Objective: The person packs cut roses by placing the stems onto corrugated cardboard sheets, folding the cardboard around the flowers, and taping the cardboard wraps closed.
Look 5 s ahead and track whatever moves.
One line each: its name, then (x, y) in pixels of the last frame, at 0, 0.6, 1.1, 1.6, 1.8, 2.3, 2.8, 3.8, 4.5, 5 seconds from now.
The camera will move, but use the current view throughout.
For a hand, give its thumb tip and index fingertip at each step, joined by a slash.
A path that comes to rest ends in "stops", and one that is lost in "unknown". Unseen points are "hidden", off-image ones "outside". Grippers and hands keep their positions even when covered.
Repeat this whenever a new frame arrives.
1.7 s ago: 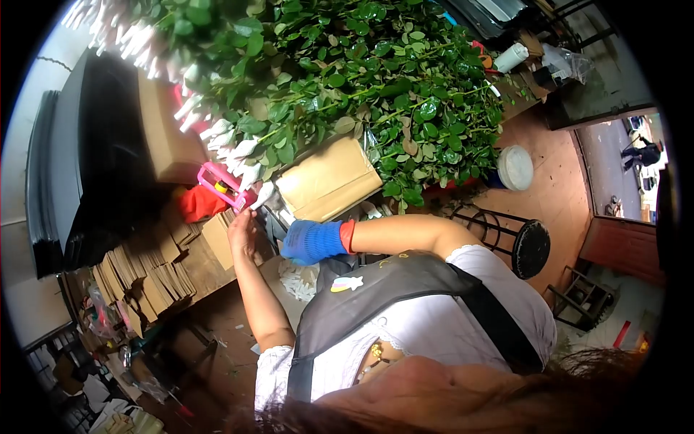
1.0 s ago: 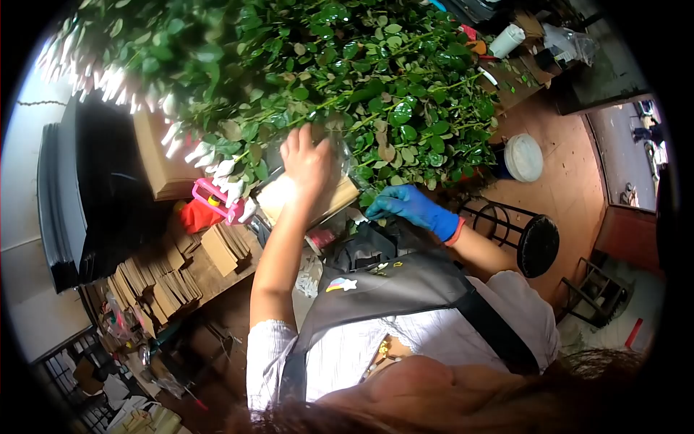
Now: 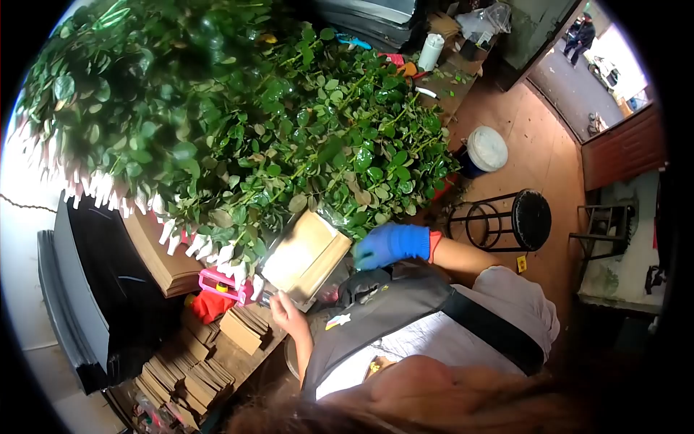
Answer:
rose bouquet wrapped in brown cardboard: (307, 256) (316, 240) (349, 234) (521, 258) (557, 278) (540, 314) (496, 345) (486, 316) hidden hidden
black corrugated sheet with clear film: hidden hidden hidden hidden hidden hidden hidden hidden (84, 404) (62, 350)
left hand: (282, 294)/(288, 297) (277, 298)/(282, 297) (259, 294)/(280, 239) (475, 377)/(516, 317) (524, 380)/(564, 328) (574, 318)/(573, 308) (535, 323)/(527, 330) (417, 307)/(412, 306) (296, 295)/(295, 292) (79, 365)/(72, 377)
right hand: (360, 266)/(359, 262) (291, 316)/(290, 304) (411, 237)/(418, 205) (510, 294)/(504, 278) (574, 303)/(573, 282) (571, 345)/(565, 332) (514, 366)/(529, 354) (444, 328)/(441, 328) (439, 278)/(436, 264) (353, 280)/(339, 269)

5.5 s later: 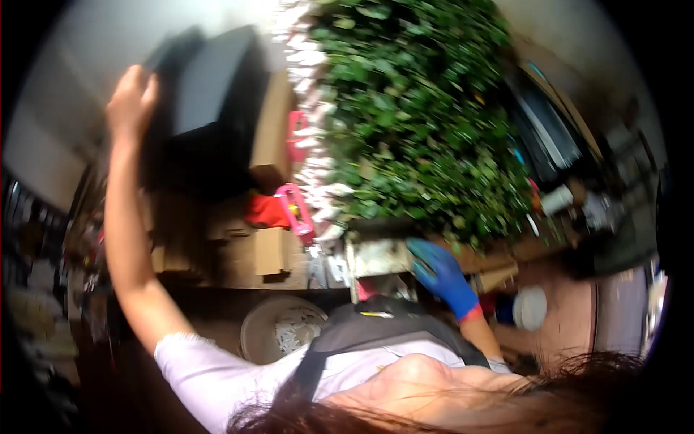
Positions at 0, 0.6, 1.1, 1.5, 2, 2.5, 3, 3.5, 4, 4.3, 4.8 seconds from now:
black corrugated sheet with clear film: (168, 71) (518, 185) (430, 245) (377, 260) (376, 248) (377, 235) (361, 226) (372, 230) (383, 244) (386, 243) (397, 241)
small brown cardboard piece: hidden hidden (269, 250) (269, 250) (269, 250) (269, 250) (264, 254) (291, 253) (369, 256) (368, 259) (375, 254)
left hand: (154, 73)/(142, 77) (382, 159)/(367, 124) (404, 263)/(423, 288) (351, 259)/(338, 277) (378, 270)/(377, 239) (375, 270)/(376, 240) (372, 264)/(373, 238) (372, 264)/(375, 240) (353, 269)/(351, 246) (347, 260)/(354, 251) (370, 261)/(369, 253)
right hand: (416, 267)/(411, 246) (540, 195)/(543, 170) (473, 204)/(462, 186) (381, 221)/(380, 216) (376, 233)/(369, 213) (374, 285)/(366, 270) (273, 251)/(260, 248) (313, 247)/(306, 241) (379, 251)/(384, 250) (376, 255)/(384, 260) (410, 214)/(407, 204)

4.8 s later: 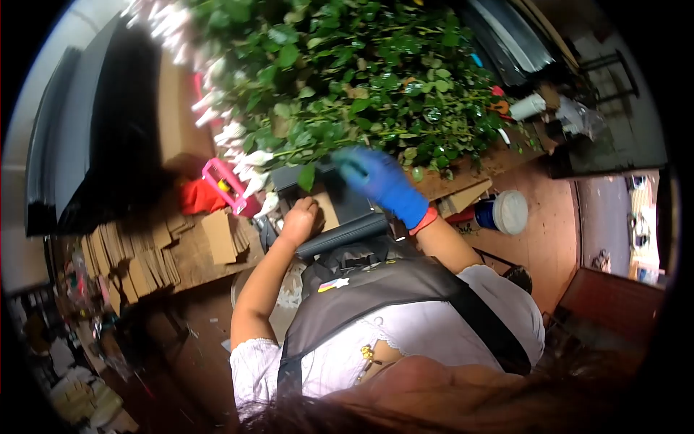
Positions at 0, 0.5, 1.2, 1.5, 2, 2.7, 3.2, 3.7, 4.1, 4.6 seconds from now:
black corrugated sheet with clear film: (336, 208) (356, 209) (340, 190) stops
long-stemmed leafy rose: hidden (320, 153) (371, 205) (379, 199) (380, 199) (363, 212) stops
long-stemmed leafy rose: hidden hidden hidden (375, 71) (352, 79) (374, 193) (360, 203) stops
long-stemmed leafy rose: hidden hidden hidden hidden hidden hidden (357, 92) (371, 183) (369, 193) hidden
long-stemmed leafy rose: hidden hidden hidden hidden hidden hidden hidden hidden (367, 119) (350, 129)
left hand: (320, 218)/(317, 209) (326, 223)/(321, 206) (326, 228)/(328, 216) (327, 229)/(326, 220) (326, 230)/(324, 220) (327, 228)/(323, 202) (324, 230)/(329, 206) (321, 218)/(308, 192) (323, 217)/(318, 196) (319, 205)/(314, 198)
right hand: (345, 170)/(339, 157) (421, 149)/(406, 133) (381, 108)/(379, 98) (401, 78)/(397, 66) (438, 99)/(432, 82) (427, 174)/(420, 172) (374, 94)/(369, 81) (410, 162)/(397, 157) (391, 126)/(387, 114) (419, 114)/(392, 106)

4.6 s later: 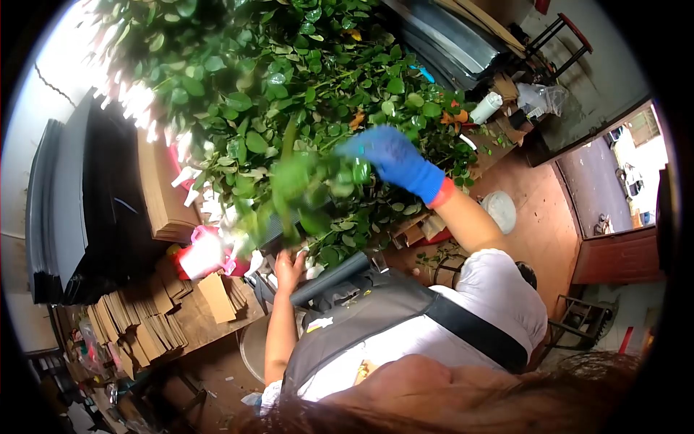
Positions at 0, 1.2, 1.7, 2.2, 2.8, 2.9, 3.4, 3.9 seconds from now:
long-stemmed leafy rose: (307, 182) (339, 230) hidden hidden hidden hidden hidden hidden
long-stemmed leafy rose: hidden (286, 81) (321, 174) (321, 229) (316, 228) (315, 229) (318, 230) (319, 233)
left hand: (303, 253)/(297, 248) (304, 253)/(293, 243) (303, 254)/(292, 243) (304, 252)/(295, 244) (282, 245)/(283, 251) (269, 257)/(278, 262) (283, 248)/(282, 253) (270, 275)/(272, 277)
right hand: (368, 152)/(340, 152) (323, 67)/(319, 59) (412, 105)/(405, 92) (331, 243)/(318, 226) (311, 239)/(319, 232) (311, 239)/(318, 231) (314, 234)/(318, 231) (315, 248)/(318, 235)

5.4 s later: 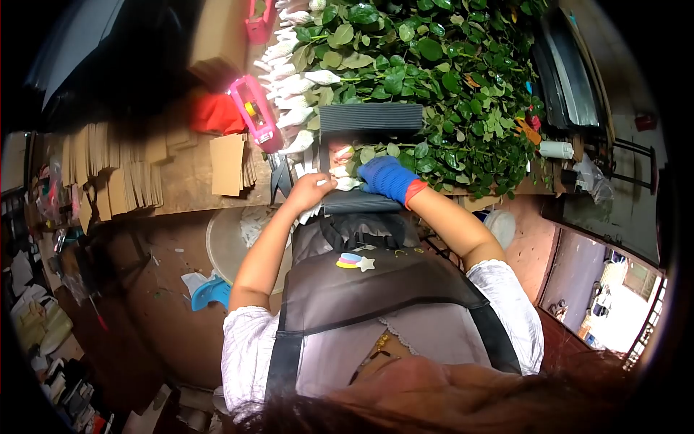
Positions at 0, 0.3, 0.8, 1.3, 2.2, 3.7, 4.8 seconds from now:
left hand: (337, 185)/(328, 187) (319, 180)/(315, 183) (332, 183)/(313, 159) (345, 177)/(329, 150) (345, 175)/(331, 155) (348, 156)/(333, 147) (270, 182)/(269, 182)
right hand: (363, 188)/(365, 178) (364, 181)/(365, 177) (341, 178)/(337, 178) (354, 175)/(355, 167) (347, 164)/(353, 160) (355, 148)/(358, 148) (343, 182)/(347, 167)

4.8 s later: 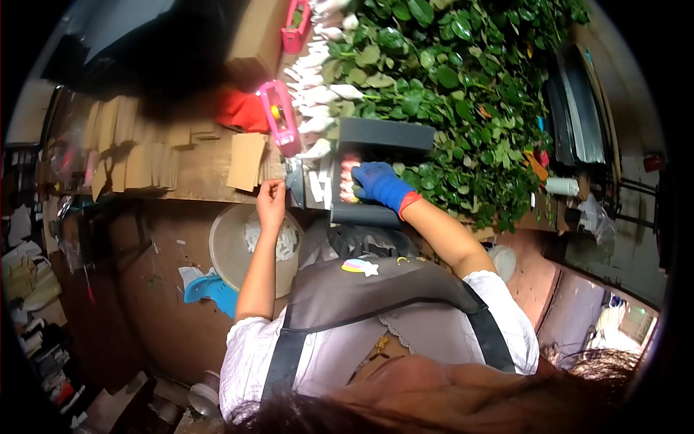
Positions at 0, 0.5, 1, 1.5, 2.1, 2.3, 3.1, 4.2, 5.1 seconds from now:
black corrugated sheet: hidden outside outside outside outside outside (361, 83) (390, 103) (389, 95)
left hand: (284, 183)/(283, 183) (189, 60)/(171, 53) (139, 33)/(135, 8) (127, 3)/outside (149, 4)/outside outside (330, 165)/(326, 144) (369, 187)/(378, 161) (369, 195)/(374, 165)
right hand: (352, 193)/(358, 179) (355, 191)/(352, 176) (364, 200)/(361, 189) (366, 200)/(361, 188) (364, 201)/(360, 186) (365, 201)/(361, 186) (413, 156)/(411, 145) (378, 200)/(372, 192) (252, 163)/(243, 155)

